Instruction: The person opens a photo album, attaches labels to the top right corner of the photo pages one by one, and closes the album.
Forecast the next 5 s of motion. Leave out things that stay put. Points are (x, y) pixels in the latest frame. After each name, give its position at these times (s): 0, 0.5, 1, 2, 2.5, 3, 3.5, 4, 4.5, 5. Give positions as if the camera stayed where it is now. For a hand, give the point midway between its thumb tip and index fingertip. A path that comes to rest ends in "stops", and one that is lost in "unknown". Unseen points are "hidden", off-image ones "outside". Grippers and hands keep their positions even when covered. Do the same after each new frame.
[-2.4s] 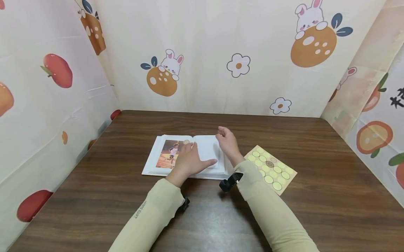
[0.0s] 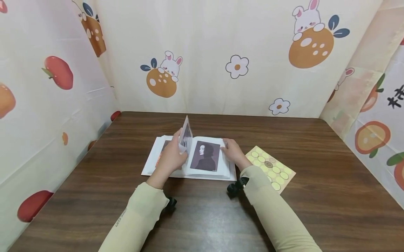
left hand: (182, 141) (169, 141) (166, 153) (163, 149) (174, 142) (187, 140) (198, 140) (211, 140) (219, 140) (229, 143)

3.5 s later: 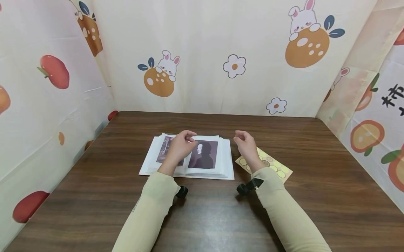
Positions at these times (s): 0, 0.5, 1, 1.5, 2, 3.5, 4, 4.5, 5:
left hand: (196, 139) (208, 139) (216, 140) (226, 142) (233, 145) (252, 155) (253, 161) (252, 164) (255, 159)
right hand: (236, 134) (243, 135) (248, 136) (256, 138) (263, 140) (287, 151) (288, 156) (283, 155) (278, 155)

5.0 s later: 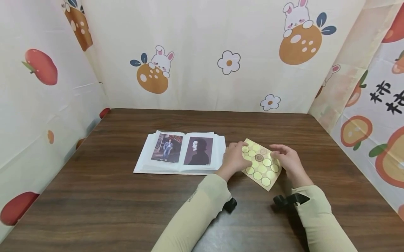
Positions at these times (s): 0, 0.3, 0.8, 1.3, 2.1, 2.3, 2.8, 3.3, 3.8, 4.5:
yellow sticker sheet: (259, 163) (260, 162) (257, 155) (252, 146) stops
round brown sticker: (259, 157) (259, 157) (259, 157) (259, 157) (257, 139) stops
left hand: (250, 155) (246, 145) (251, 147) (248, 137) (250, 136) (249, 136) (247, 137) stops
right hand: (273, 151) (273, 147) (267, 142) (257, 141) (259, 140) (259, 140) (260, 138) (258, 139) (260, 139) (261, 138)

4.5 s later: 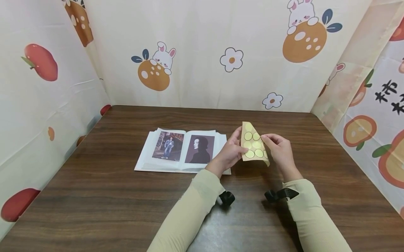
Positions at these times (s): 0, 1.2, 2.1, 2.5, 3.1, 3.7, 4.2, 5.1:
yellow sticker sheet: (254, 144) (258, 146) (260, 154) (261, 157) stops
round brown sticker: (261, 137) (269, 137) (273, 138) (271, 138) (267, 139) (260, 137) (255, 135) (241, 132)
left hand: (249, 138) (246, 141) (245, 147) (247, 145) (242, 144) (227, 140) (217, 138) (193, 140)
right hand: (263, 137) (273, 135) (276, 136) (274, 136) (269, 137) (264, 136) (259, 133) (245, 130)

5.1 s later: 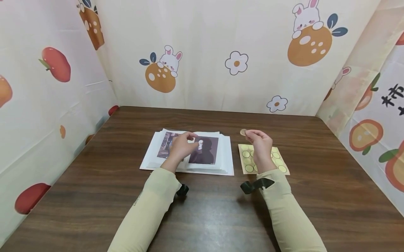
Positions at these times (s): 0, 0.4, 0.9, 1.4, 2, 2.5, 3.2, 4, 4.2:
round brown sticker: (244, 132) (236, 132) (229, 130) (222, 128) (212, 127) (203, 125) (195, 126) (188, 129) (188, 129)
left hand: (197, 140) (189, 143) (190, 152) (193, 153) (196, 153) (195, 153) (195, 154) (192, 158) (192, 158)
right hand: (248, 131) (240, 131) (234, 129) (226, 128) (216, 127) (206, 125) (197, 125) (190, 127) (189, 128)

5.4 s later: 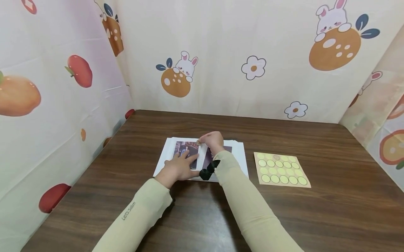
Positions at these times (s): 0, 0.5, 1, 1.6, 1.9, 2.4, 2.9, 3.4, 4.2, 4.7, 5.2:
right hand: (200, 141) (202, 141) (202, 135) (197, 143) (197, 142) (205, 133) (219, 130) (228, 131) (244, 130) (252, 131) (262, 132)

